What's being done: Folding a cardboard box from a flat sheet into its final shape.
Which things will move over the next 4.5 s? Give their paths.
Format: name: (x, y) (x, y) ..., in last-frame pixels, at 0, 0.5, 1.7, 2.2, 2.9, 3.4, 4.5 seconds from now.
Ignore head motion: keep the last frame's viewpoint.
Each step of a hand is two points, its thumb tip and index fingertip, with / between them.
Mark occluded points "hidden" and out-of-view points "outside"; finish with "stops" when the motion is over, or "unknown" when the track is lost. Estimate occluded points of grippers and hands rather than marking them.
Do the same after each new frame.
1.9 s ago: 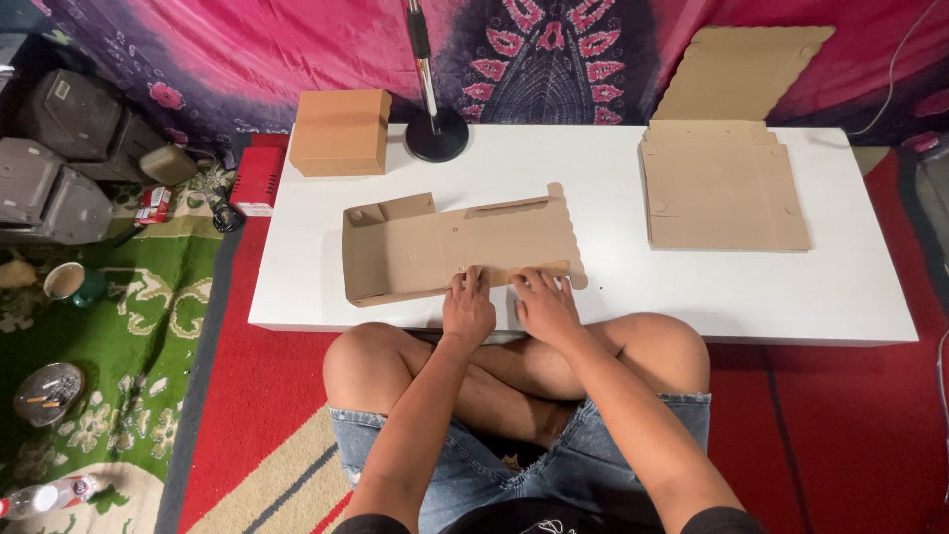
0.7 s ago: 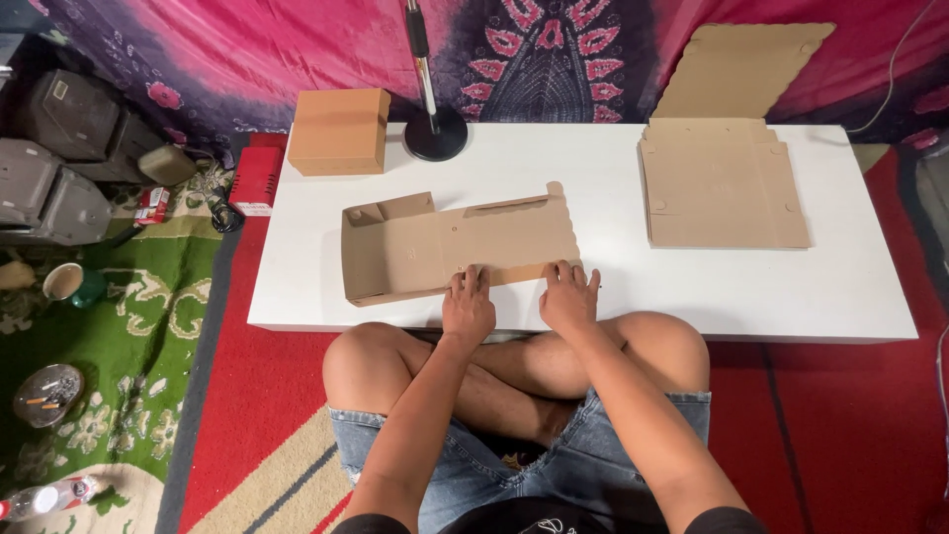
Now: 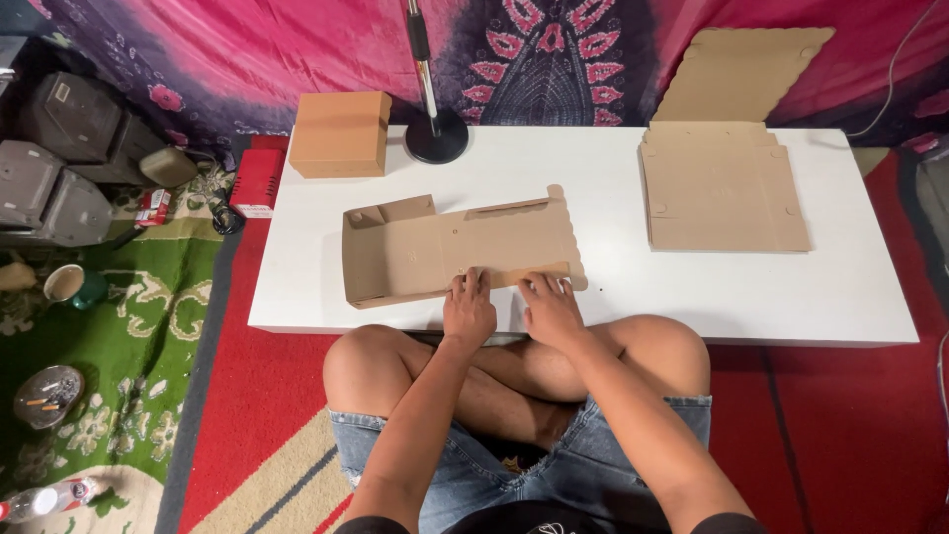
left hand: (481, 304)/(483, 275) (481, 304)/(482, 274) (498, 307)/(503, 308) (470, 285)/(463, 276) (443, 264)/(441, 270) (449, 270)/(442, 269) (444, 278)/(431, 261)
right hand: (531, 310)/(524, 284) (546, 298)/(544, 272) (536, 284)/(536, 278) (530, 295)/(529, 296) (536, 289)/(536, 287) (549, 285)/(543, 280) (573, 270)/(589, 258)

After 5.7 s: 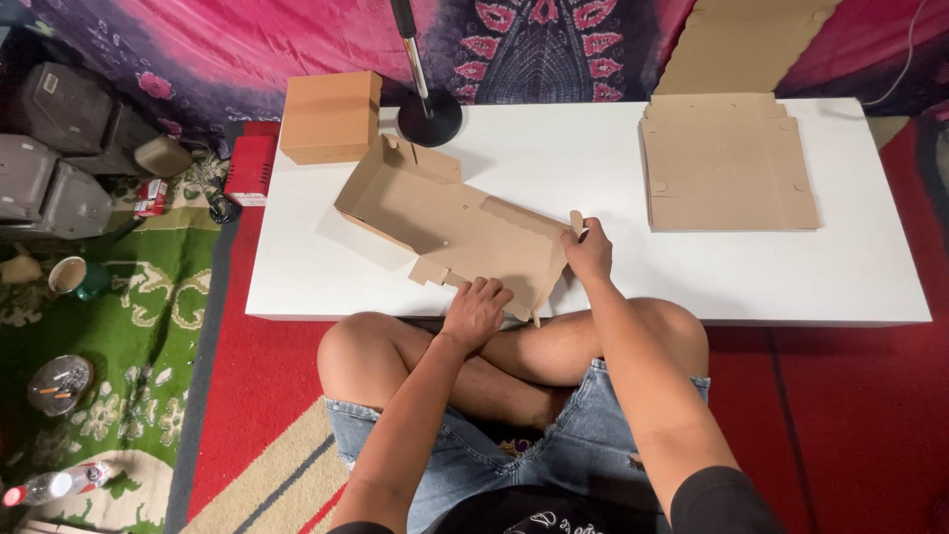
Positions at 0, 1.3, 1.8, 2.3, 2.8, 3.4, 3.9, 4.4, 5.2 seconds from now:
partly folded brown cardboard box: (457, 223) (453, 233) (451, 235) (453, 236) (448, 236) (460, 235) (443, 237) (450, 232) (436, 246)
left hand: (498, 309)/(505, 298) (521, 335)/(525, 314) (523, 328)/(523, 320) (526, 332)/(520, 323) (522, 331)/(524, 323) (539, 339)/(529, 324) (523, 305)/(517, 311) (520, 310)/(515, 312) (525, 309)/(527, 289)
right hand: (569, 232)/(578, 229) (567, 235)/(574, 233) (569, 242)/(572, 237) (568, 236)/(579, 234) (569, 265)/(565, 256) (576, 273)/(574, 258) (548, 248)/(553, 226) (546, 238)/(559, 253) (525, 228)/(540, 201)

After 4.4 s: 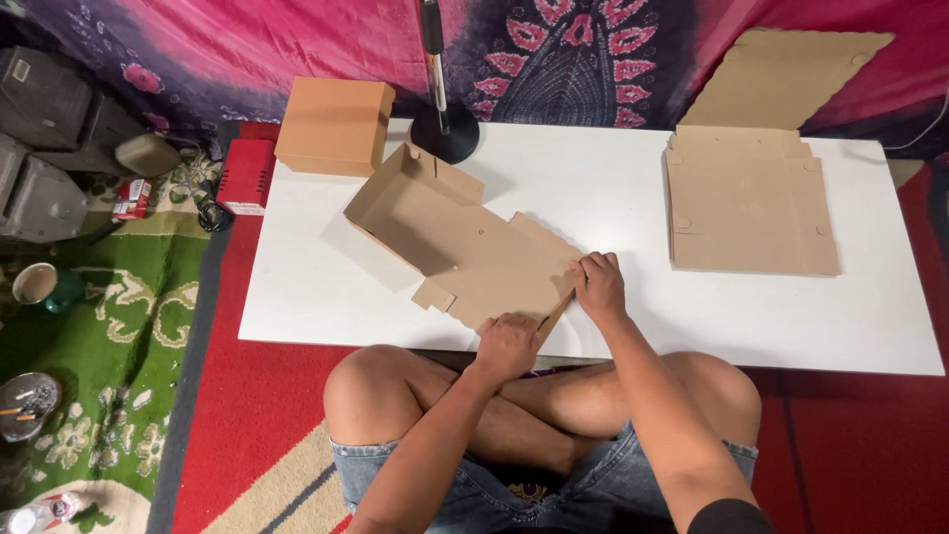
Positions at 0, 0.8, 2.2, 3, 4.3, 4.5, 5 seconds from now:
partly folded brown cardboard box: (466, 248) (451, 263) (436, 274) stops
left hand: (536, 334)/(530, 334) (544, 336)/(545, 313) (500, 302)/(502, 265) stops
right hand: (568, 262)/(580, 277) (547, 249)/(562, 220) (536, 283)/(541, 249) (532, 281)/(543, 249) (529, 291)/(539, 258) (526, 316)/(537, 281) (527, 295)/(539, 263)

